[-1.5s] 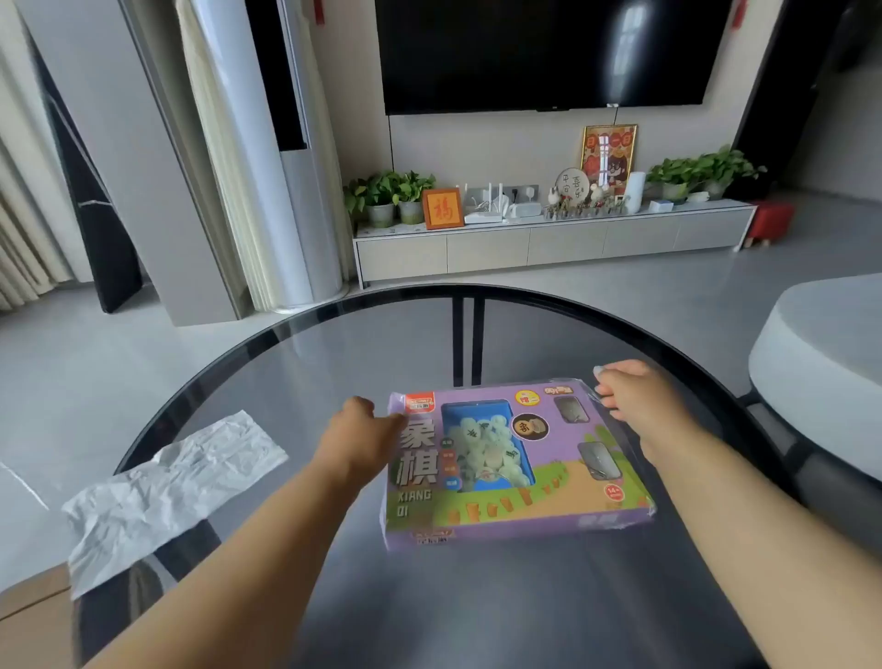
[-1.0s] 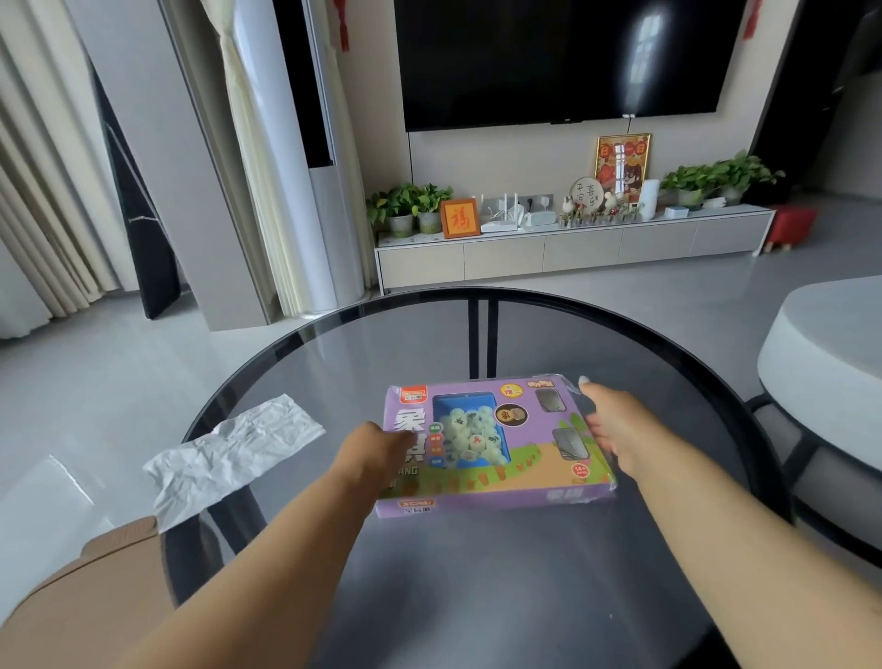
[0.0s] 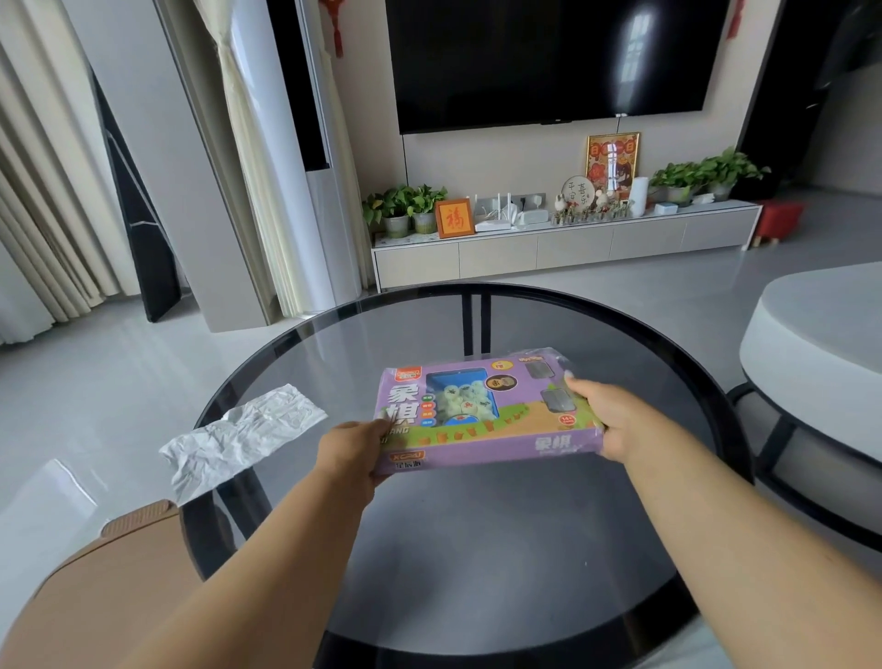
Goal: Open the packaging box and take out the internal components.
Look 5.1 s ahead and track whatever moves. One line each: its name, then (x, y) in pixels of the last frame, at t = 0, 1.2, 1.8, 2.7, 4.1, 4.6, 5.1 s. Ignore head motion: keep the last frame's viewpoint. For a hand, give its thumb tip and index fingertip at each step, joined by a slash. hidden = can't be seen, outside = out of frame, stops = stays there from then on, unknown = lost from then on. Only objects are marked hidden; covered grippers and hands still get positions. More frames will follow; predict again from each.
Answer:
purple xiangqi cardboard box: (485, 408) (497, 395) (541, 371) (486, 415) (470, 418) stops
clear plastic wrapper: (485, 408) (468, 398) (432, 409) (387, 350) (427, 403) (273, 393) (229, 453)
blue chess piece case with clear lid: (462, 399) (476, 387) (524, 360) (466, 406) (458, 406) stops
left hand: (389, 423)/(388, 429) (367, 416)/(369, 426) (377, 422)/(372, 410) (368, 292)/(361, 266) (392, 343)/(400, 322) (215, 382)/(185, 346) (176, 452)/(115, 451)
right hand: (558, 380)/(551, 396) (569, 387)/(555, 384) (604, 374)/(603, 366) (556, 401)/(557, 418) (462, 355)/(464, 370) (338, 389)/(362, 353) (288, 441)/(305, 411)

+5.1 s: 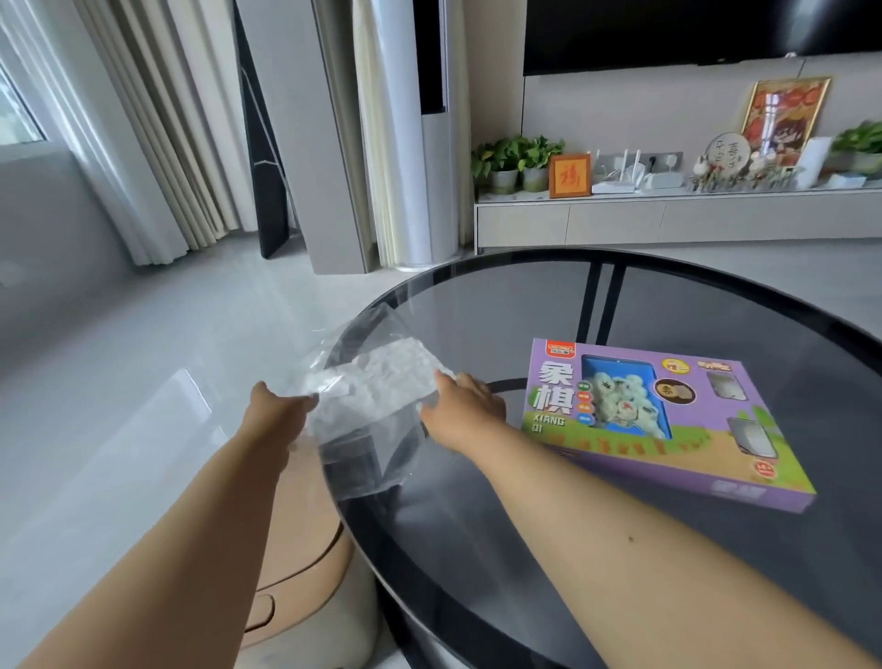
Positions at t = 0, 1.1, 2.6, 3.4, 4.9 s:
purple xiangqi cardboard box: (653, 414) (653, 414) (690, 435) (679, 421) (640, 381)
blue chess piece case with clear lid: (623, 399) (623, 399) (635, 416) (627, 402) (593, 361)
left hand: (318, 393)/(262, 381) (376, 372)/(355, 347) (556, 428)/(539, 421) (549, 417)/(535, 412) (602, 394)/(597, 400)
right hand: (424, 400)/(438, 371) (458, 385)/(474, 358) (769, 431)/(801, 452) (796, 406)/(772, 413) (722, 405)/(722, 401)

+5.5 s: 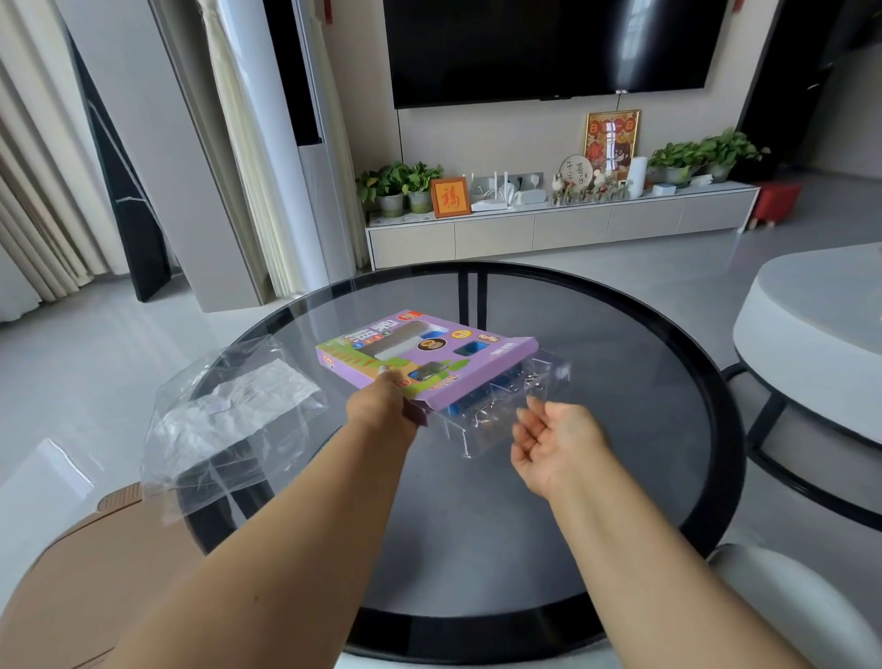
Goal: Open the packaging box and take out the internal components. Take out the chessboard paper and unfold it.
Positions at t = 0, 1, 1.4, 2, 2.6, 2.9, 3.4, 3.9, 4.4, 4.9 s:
purple xiangqi cardboard box: (425, 355) (451, 358) (447, 340) (464, 305) (512, 306) (525, 302) (552, 287) stops
clear plastic insert tray: (482, 397) (465, 432) (462, 435) (460, 417) (443, 423) (447, 416) (461, 394) (460, 400) stops
blue chess piece case with clear lid: (462, 375) (456, 401) (455, 405) (456, 388) (440, 399) (444, 391) (457, 372) (455, 378) stops
metal wire puzzle: (532, 382) (499, 438) (490, 451) (478, 454) (466, 453) (473, 443) (491, 411) (491, 431) (489, 435) (487, 442)
metal wire puzzle: (482, 418) (428, 442) (417, 454) (400, 451) (397, 454) (406, 446) (429, 421) (425, 438) (426, 442) (432, 445)
folded white chessboard paper: hidden hidden hidden (448, 347) (431, 361) (432, 355) (441, 337) (440, 341) (436, 344) (434, 350)
left hand: (403, 369)/(399, 371) (418, 457)/(427, 409) (408, 474)/(433, 437) (386, 488)/(421, 437) (380, 494)/(410, 443) (390, 484)/(412, 436) (418, 451)/(435, 417) (413, 428)/(390, 415) (407, 414)/(376, 391) (411, 424)/(385, 401)
right hand: (539, 408)/(522, 398) (514, 385)/(507, 393) (506, 360)/(497, 367) (511, 314)/(506, 322) (545, 330)/(566, 304) (530, 344)/(522, 320) (564, 329)/(555, 306) (501, 335)/(502, 329) (483, 360)/(503, 366) (477, 428)/(507, 433)

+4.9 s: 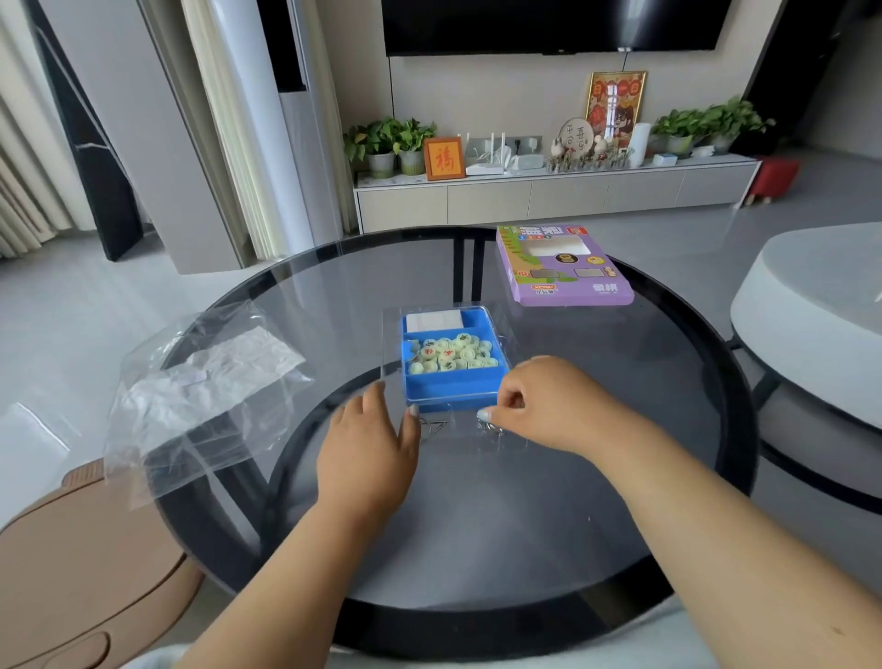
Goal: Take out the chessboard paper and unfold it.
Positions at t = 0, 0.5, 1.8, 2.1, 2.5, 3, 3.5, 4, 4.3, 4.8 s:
clear plastic insert tray: (456, 378) (457, 377) (460, 377) (463, 374) (460, 377) (464, 376) (466, 375) (463, 376) (463, 376) (468, 391)
blue chess piece case with clear lid: (452, 357) (453, 356) (454, 352) (458, 351) (453, 351) (458, 354) (460, 353) (457, 357) (458, 349) (451, 325)
metal wire puzzle: (493, 425) (492, 416) (589, 318) stops
metal wire puzzle: (431, 426) (432, 427) (431, 426) (432, 431) (466, 381) (585, 309) stops
folded white chessboard paper: (434, 321) (435, 321) (438, 319) (437, 319) (436, 319) (437, 318) (438, 318) (436, 321) (433, 313) (419, 286)
left hand: (408, 402)/(378, 376) (409, 405)/(382, 377) (395, 401)/(385, 380) (391, 405)/(385, 379) (393, 405)/(385, 380) (392, 406)/(386, 380) (394, 406)/(387, 378) (411, 416)/(409, 365) (413, 415)/(408, 365) (381, 346)/(403, 354)
right hand: (479, 408)/(511, 413) (481, 430)/(508, 426) (450, 395)/(450, 394) (420, 446)/(419, 428) (443, 381)/(443, 375) (587, 349)/(586, 328) (534, 325)/(531, 335) (445, 357)/(510, 332) (452, 338)/(505, 333) (469, 298)/(487, 307)

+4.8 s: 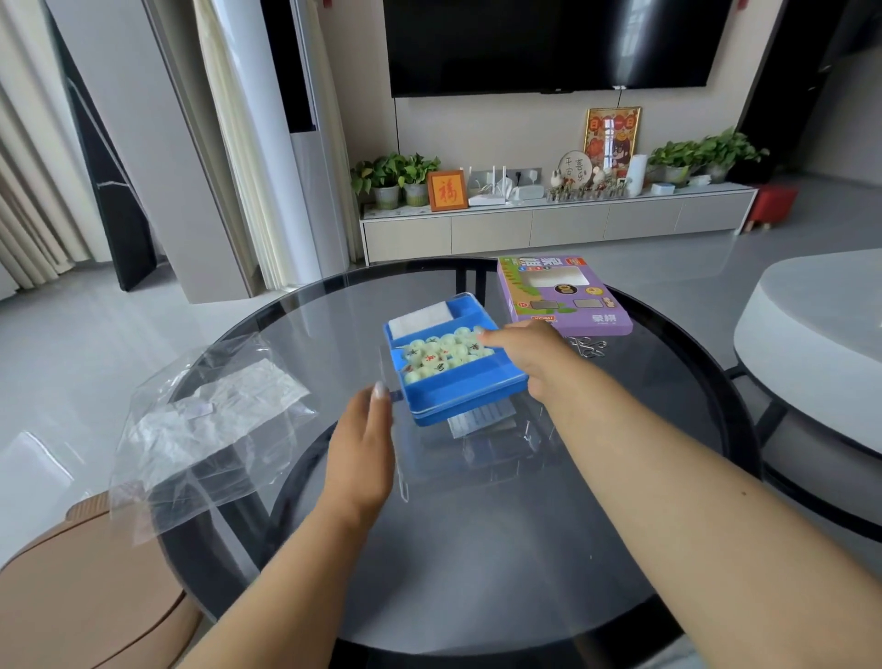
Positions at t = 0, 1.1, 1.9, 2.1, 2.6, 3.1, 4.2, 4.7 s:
clear plastic insert tray: (469, 425) (475, 416) (475, 416) (475, 416) (475, 416) (475, 416) (446, 324) (455, 297)
blue chess piece case with clear lid: (452, 357) (390, 387) (392, 386) (393, 386) (392, 386) (394, 385) (393, 386) (408, 391)
small white instruction card: (481, 418) (489, 364) (545, 362) (563, 354) (537, 373) (542, 350) (552, 348) (552, 348)
folded white chessboard paper: (420, 320) (354, 352) (357, 350) (357, 350) (358, 350) (359, 349) (359, 346) (375, 351)
left hand: (382, 381)/(405, 388) (356, 410)/(362, 401) (354, 408)/(361, 401) (354, 409)/(362, 401) (356, 409)/(361, 400) (355, 409)/(363, 399) (359, 410)/(377, 399) (374, 403)/(391, 398)
right hand: (469, 332)/(487, 339) (491, 342)/(496, 332) (569, 366)/(563, 357) (581, 345)/(577, 331) (561, 393)/(544, 376) (555, 365)/(552, 353) (464, 363)/(461, 348) (486, 325)/(462, 301)

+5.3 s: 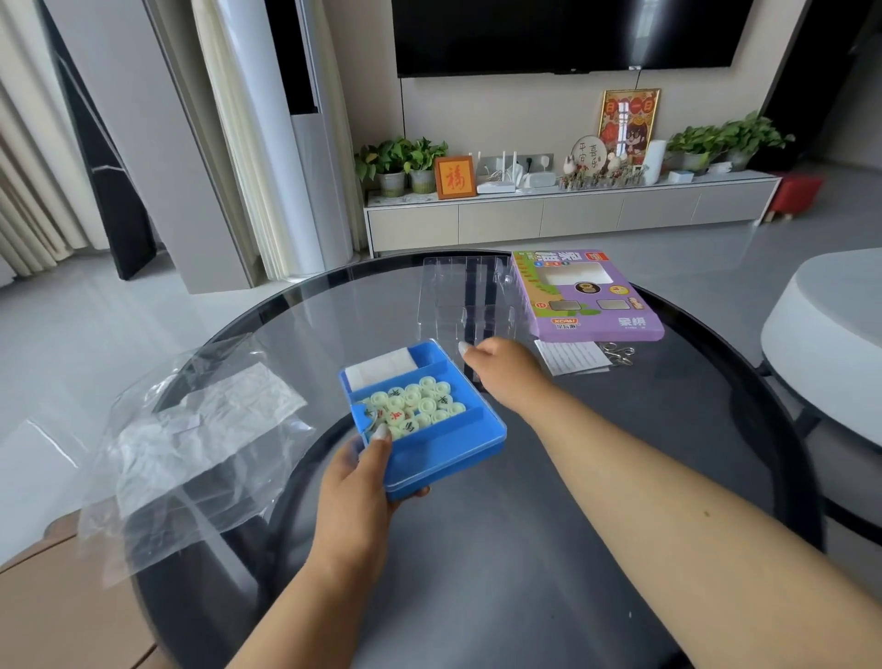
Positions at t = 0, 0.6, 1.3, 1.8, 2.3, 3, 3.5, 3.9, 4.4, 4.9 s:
blue chess piece case with clear lid: (420, 414) (444, 446) (457, 458) (458, 456) (455, 450) (476, 502) (466, 514) (470, 515) (465, 496) (461, 519)
folded white chessboard paper: (380, 368) (383, 410) (391, 463) (392, 461) (389, 459) (412, 505) (431, 544) (441, 560) (428, 524) (507, 427)
left hand: (385, 430)/(404, 426) (389, 437)/(385, 426) (392, 474)/(377, 472) (395, 468)/(382, 472) (391, 467)/(378, 474) (505, 583)/(429, 441) (325, 378)/(356, 418) (304, 415)/(326, 434) (293, 447)/(283, 441) (309, 421)/(318, 431)
right hand: (461, 344)/(472, 370) (476, 396)/(475, 392) (439, 514)/(455, 448) (455, 498)/(462, 461) (455, 493)/(455, 454) (539, 540)/(540, 544) (544, 539)/(531, 542) (459, 622)/(425, 511) (460, 492)/(490, 534) (552, 421)/(551, 454)

